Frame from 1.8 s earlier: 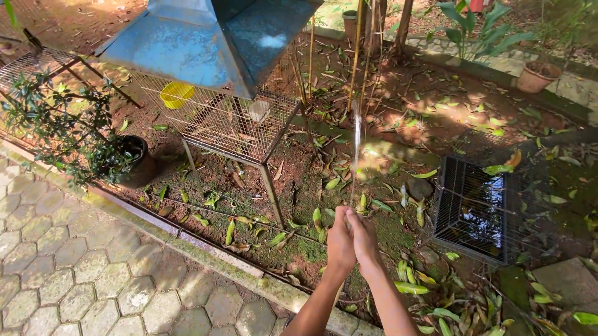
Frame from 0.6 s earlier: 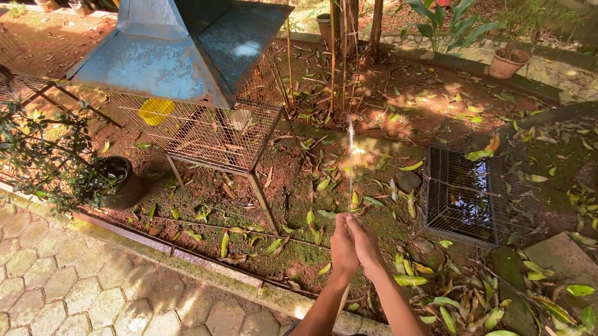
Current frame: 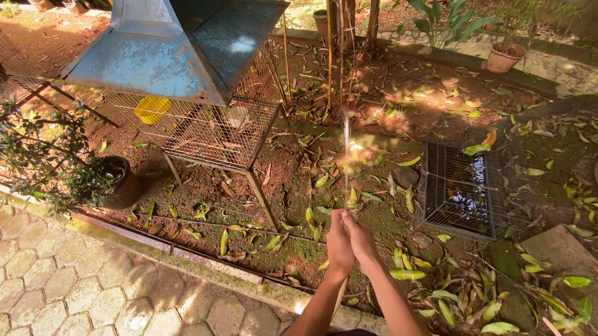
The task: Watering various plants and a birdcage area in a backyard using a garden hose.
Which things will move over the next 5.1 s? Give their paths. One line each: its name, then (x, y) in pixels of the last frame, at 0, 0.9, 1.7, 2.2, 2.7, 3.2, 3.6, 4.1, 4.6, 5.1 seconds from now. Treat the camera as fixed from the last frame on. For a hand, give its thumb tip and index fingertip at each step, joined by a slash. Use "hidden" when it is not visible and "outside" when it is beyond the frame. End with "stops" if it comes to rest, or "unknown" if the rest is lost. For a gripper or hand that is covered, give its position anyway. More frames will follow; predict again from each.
beige garden hose: (341, 294) (340, 291) (339, 292) (338, 294) (337, 294) (336, 294) (336, 295) (336, 291) (339, 281) (339, 279)
left hand: (357, 216)/(355, 208) (352, 211)/(351, 204) (352, 212)/(350, 207) (352, 215)/(350, 209) (352, 215)/(350, 209) (352, 215)/(350, 210) (351, 216)/(349, 212) (351, 213)/(349, 209) (354, 202)/(352, 199) (350, 202)/(348, 199)
right hand: (346, 214)/(338, 224) (341, 212)/(337, 227) (339, 215)/(335, 228) (335, 215)/(332, 231) (335, 215)/(331, 229) (335, 215)/(330, 229) (335, 215)/(331, 230) (337, 212)/(334, 228) (338, 196)/(334, 210) (335, 198)/(333, 209)

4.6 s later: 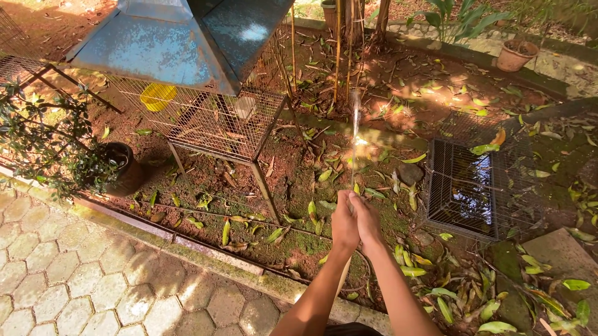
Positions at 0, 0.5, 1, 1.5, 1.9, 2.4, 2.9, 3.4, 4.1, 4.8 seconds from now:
beige garden hose: (344, 276) (343, 275) (345, 279) (346, 282) (347, 283) (346, 286) (346, 287) (342, 282) (337, 275) (310, 268)
left hand: (361, 198)/(360, 195) (357, 198)/(356, 195) (359, 203)/(358, 201) (358, 203)/(357, 201) (359, 204)/(358, 202) (358, 206)/(357, 205) (362, 208)/(361, 206) (358, 203)/(357, 202) (353, 195)/(351, 193) (329, 190)/(328, 193)
right hand: (346, 192)/(341, 205) (343, 194)/(340, 205) (342, 198)/(340, 207) (343, 200)/(342, 214) (346, 202)/(345, 213) (344, 204)/(343, 211) (350, 204)/(348, 215) (371, 202)/(356, 218) (373, 203)/(360, 210) (356, 197)/(344, 199)

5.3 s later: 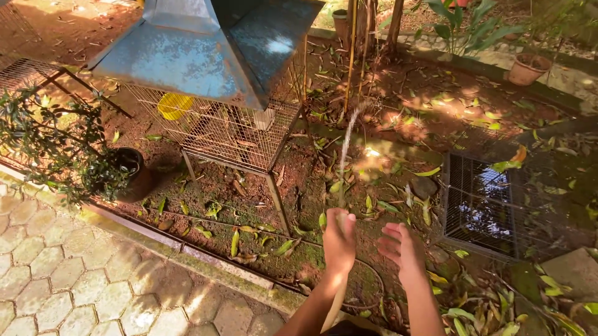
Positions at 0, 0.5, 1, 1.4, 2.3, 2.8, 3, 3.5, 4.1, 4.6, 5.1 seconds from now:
beige garden hose: (336, 302) (350, 295) (382, 293) (385, 215) (372, 300) (351, 300) (348, 299) (335, 306) (331, 307) (326, 303) (329, 309)
left hand: (351, 217)/(349, 216) (350, 213)/(347, 215) (378, 208)/(375, 210) (388, 209)/(384, 209) (377, 221)/(374, 221) (367, 223)/(365, 222) (368, 220)/(366, 219) (365, 232)/(363, 231) (367, 237)/(365, 237) (359, 233)/(357, 232) (358, 239)/(356, 238)
right hand: (400, 226)/(386, 227) (394, 226)/(381, 227) (409, 223)/(394, 225) (414, 214)/(379, 212) (371, 223)/(358, 225) (359, 226)/(347, 228) (363, 225)/(347, 221) (348, 226)/(333, 232) (350, 227)/(341, 230) (338, 223)/(329, 227) (341, 230)/(326, 230)

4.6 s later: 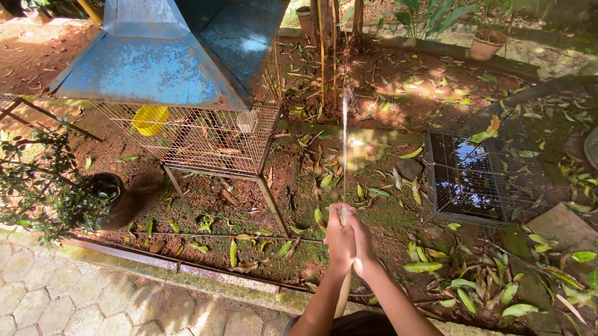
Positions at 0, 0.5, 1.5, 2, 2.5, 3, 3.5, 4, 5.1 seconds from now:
beige garden hose: (343, 294) (347, 300) (385, 317) (409, 331) (405, 331) (381, 314) (375, 307) (371, 309) (366, 227)
left hand: (365, 219)/(363, 218) (364, 225)/(362, 225) (395, 243)/(394, 243) (407, 258)/(406, 257) (407, 256)/(406, 256) (389, 245)/(388, 244) (387, 239)/(386, 238) (384, 241)/(382, 240) (372, 224)/(371, 223)
right hand: (343, 212)/(334, 218) (347, 219)/(331, 222) (379, 233)/(366, 235) (403, 248)/(388, 257) (397, 245)/(382, 252) (377, 231)/(364, 233) (377, 227)/(364, 232) stops

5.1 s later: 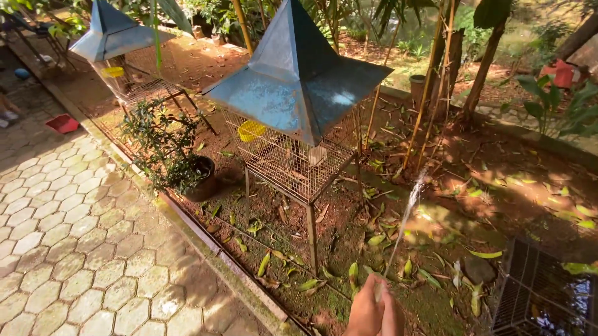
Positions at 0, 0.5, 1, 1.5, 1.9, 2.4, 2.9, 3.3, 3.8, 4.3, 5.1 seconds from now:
beige garden hose: (378, 291) (389, 295) (415, 302) outside outside outside (60, 273) (42, 239) outside outside outside
left hand: (386, 292)/(386, 290) (399, 295)/(398, 294) (423, 299)/(422, 296) (354, 318)/(348, 309) (224, 304)/(223, 301) (97, 231)/(103, 221) (89, 192)/(91, 190) (81, 182)/(82, 178) (10, 151)/(16, 148) outside (12, 86)/(14, 87)
right hand: (386, 291)/(374, 294) (383, 304)/(372, 312) (408, 313)/(397, 326) (339, 313)/(335, 329) (236, 316)/(230, 323) (136, 275)/(129, 277) (141, 226)/(136, 226) (106, 197)/(102, 198) (52, 169)/(50, 170) (36, 137)/(40, 140) (41, 101)/(46, 103)

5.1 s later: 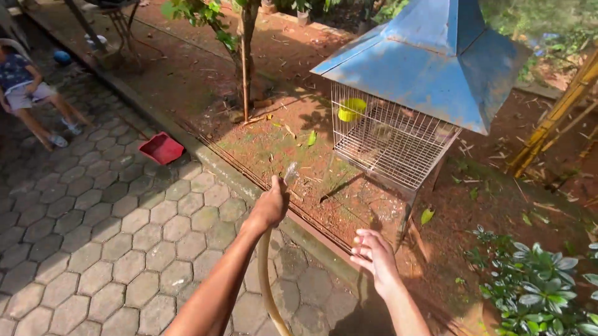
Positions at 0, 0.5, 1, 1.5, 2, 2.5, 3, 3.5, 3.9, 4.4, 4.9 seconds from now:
beige garden hose: (263, 278) (284, 216) (303, 183) (302, 183) (303, 183) (303, 184) (303, 181) (304, 183) stops
left hand: (287, 193)/(283, 189) (311, 150)/(310, 138) (331, 119)/(329, 113) (336, 122)/(336, 115) (334, 119)/(336, 113) stops
right hand: (365, 234)/(357, 230) (358, 170)/(353, 170) (352, 148)/(349, 149) (355, 143)/(352, 145) (353, 145)/(351, 146) (355, 141)/(351, 142) (356, 143)/(353, 144) stops

